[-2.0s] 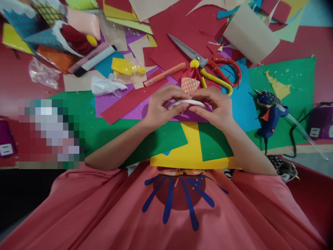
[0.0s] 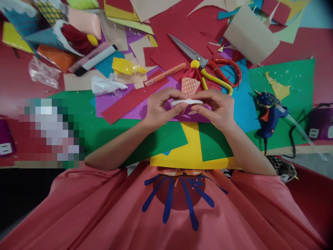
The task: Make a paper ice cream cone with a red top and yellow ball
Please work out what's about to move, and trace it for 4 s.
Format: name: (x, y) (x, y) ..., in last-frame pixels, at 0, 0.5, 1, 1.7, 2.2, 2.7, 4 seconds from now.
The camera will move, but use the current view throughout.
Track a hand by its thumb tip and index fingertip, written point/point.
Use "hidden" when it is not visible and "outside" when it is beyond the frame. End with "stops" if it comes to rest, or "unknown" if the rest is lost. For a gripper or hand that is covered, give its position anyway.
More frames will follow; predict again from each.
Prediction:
white clay strip: (187, 101) (186, 102) (190, 100) (193, 102) (195, 101) stops
right hand: (191, 109)/(187, 97) (195, 103)/(187, 101) (191, 106)/(189, 96) (189, 108)/(187, 99) (189, 108)/(187, 97) (187, 111)/(185, 97) (190, 106)/(187, 98)

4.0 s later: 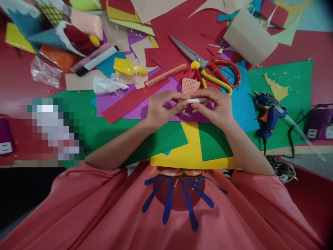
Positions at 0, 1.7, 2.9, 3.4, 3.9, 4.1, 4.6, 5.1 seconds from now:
paper ice cream cone with red top and yellow ball: (191, 82) (191, 94) (190, 96) (190, 98) (190, 99) (188, 99) (185, 97) (185, 97)
white clay strip: (197, 101) (204, 96) (198, 98) (198, 100) (198, 102) (197, 102) (192, 97) (188, 96)
left hand: (188, 104)/(189, 100) (193, 102)/(187, 78) (187, 95)/(187, 84) unknown
right hand: (190, 106)/(187, 98) (203, 98)/(197, 95) (198, 101)/(192, 98) (196, 102)/(191, 100) (195, 105)/(189, 100) (194, 106)/(193, 95) (196, 101)/(195, 95) (196, 100)/(193, 99)

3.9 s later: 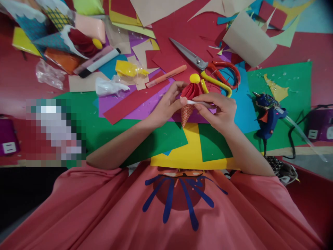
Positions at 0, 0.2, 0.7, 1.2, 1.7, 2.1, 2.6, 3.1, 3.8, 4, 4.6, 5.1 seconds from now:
paper ice cream cone with red top and yellow ball: (189, 100) (188, 100) (185, 98) (185, 98) (187, 98) (186, 97) (186, 97) (188, 95) (189, 91) (188, 90) (188, 88) (189, 87)
white clay strip: (198, 103) (197, 103) (192, 98) (188, 97) (189, 94) (188, 93) (188, 94) (190, 93) (191, 89) (191, 88) (193, 86) (193, 84)
left hand: (187, 97)/(188, 87) (188, 94)/(187, 88) (182, 88)/(184, 87) (176, 84)/(188, 84) (177, 82)/(191, 90) (176, 79)/(190, 92) (175, 81)/(192, 89) (189, 102)/(189, 95) (185, 91)/(189, 93) (181, 86)/(190, 90) (179, 81)/(194, 90) (179, 82)/(196, 90)
right hand: (195, 106)/(188, 101) (194, 107)/(193, 96) (196, 102)/(195, 96) (196, 101)/(193, 100) (195, 101)/(196, 96) (196, 102)/(194, 96) (194, 101)/(195, 98) (195, 100)/(196, 95) (200, 99)/(199, 96) (201, 100)/(198, 94) (201, 98)/(199, 92) (202, 97)/(199, 91)

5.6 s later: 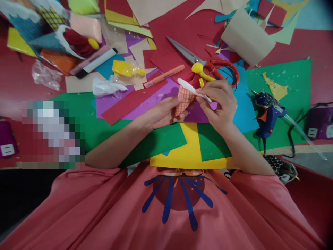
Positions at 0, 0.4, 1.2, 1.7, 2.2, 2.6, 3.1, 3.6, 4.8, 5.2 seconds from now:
paper ice cream cone with red top and yellow ball: (188, 90) (186, 86) (187, 87) (188, 87) (188, 88) (187, 90) (188, 93) (188, 93) (192, 98) (189, 99)
white clay strip: (191, 89) (190, 83) (189, 83) (189, 84) (189, 88) (188, 91) (189, 94) (189, 93) (192, 97) (192, 99)
left hand: (189, 88)/(192, 100) (180, 79)/(196, 93) (178, 80)/(198, 92) (181, 81)/(200, 94) (181, 80)/(199, 97) (180, 83)/(197, 100) (182, 87)/(197, 102) (184, 87)/(196, 106) (182, 104)/(180, 89) (184, 103)/(188, 98)
right hand: (198, 99)/(193, 89) (200, 94)/(197, 86) (200, 92)/(197, 89) (196, 94)/(200, 83) (200, 95)/(201, 87) (195, 102)/(193, 92) (196, 101)/(194, 95) (198, 105)/(196, 94) (187, 104)/(187, 97) (181, 110)/(182, 106)

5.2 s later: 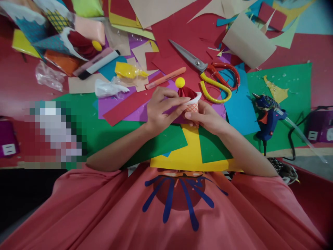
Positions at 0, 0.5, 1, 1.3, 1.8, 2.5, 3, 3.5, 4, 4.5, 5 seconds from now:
paper ice cream cone with red top and yellow ball: (190, 101) (191, 101) (193, 97) (193, 97) (191, 97) (195, 96) (194, 96) (191, 99) stops
white clay strip: (194, 101) (193, 102) (196, 103) (197, 104) (195, 101) (201, 95) (197, 99) (195, 102) stops
left hand: (185, 105)/(189, 100) (185, 107)/(188, 97) (183, 109)/(186, 100) (186, 111)/(186, 100) (182, 106)/(190, 98) (189, 118)/(191, 98) (184, 109)/(191, 97) (185, 108)/(188, 104) (186, 111)/(189, 100) (190, 112)/(191, 107) (189, 109)/(185, 106)
right hand: (183, 112)/(183, 107) (193, 98)/(183, 107) (185, 111)/(184, 92) (185, 112)/(184, 89) (182, 110)/(181, 95) (190, 100)/(187, 103) (185, 106)/(187, 95) (182, 109)/(183, 102) (180, 112)/(184, 93) (187, 104)/(181, 96) (193, 99)/(185, 109)

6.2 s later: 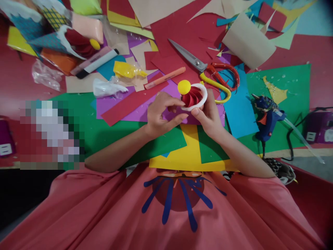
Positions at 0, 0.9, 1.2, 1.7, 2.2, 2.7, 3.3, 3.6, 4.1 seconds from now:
white clay strip: (200, 104) (195, 101) (197, 104) (199, 104) (198, 102) (197, 98) (196, 101) (199, 101) (198, 96)
left hand: (189, 114)/(187, 106) (184, 107)/(184, 105) (188, 112)/(188, 106) (189, 112)/(186, 109) (191, 117)/(198, 104) (186, 117)/(199, 99) (182, 115)/(196, 100) (182, 116)/(197, 102) (182, 116)/(197, 97)
right hand: (191, 107)/(188, 91) (194, 101)/(184, 102) (197, 102)/(190, 109) (194, 101)/(193, 109) (198, 98)/(189, 106) (184, 108)/(186, 97) (182, 109)/(192, 97) (183, 109)/(193, 97) (185, 105)/(191, 97)

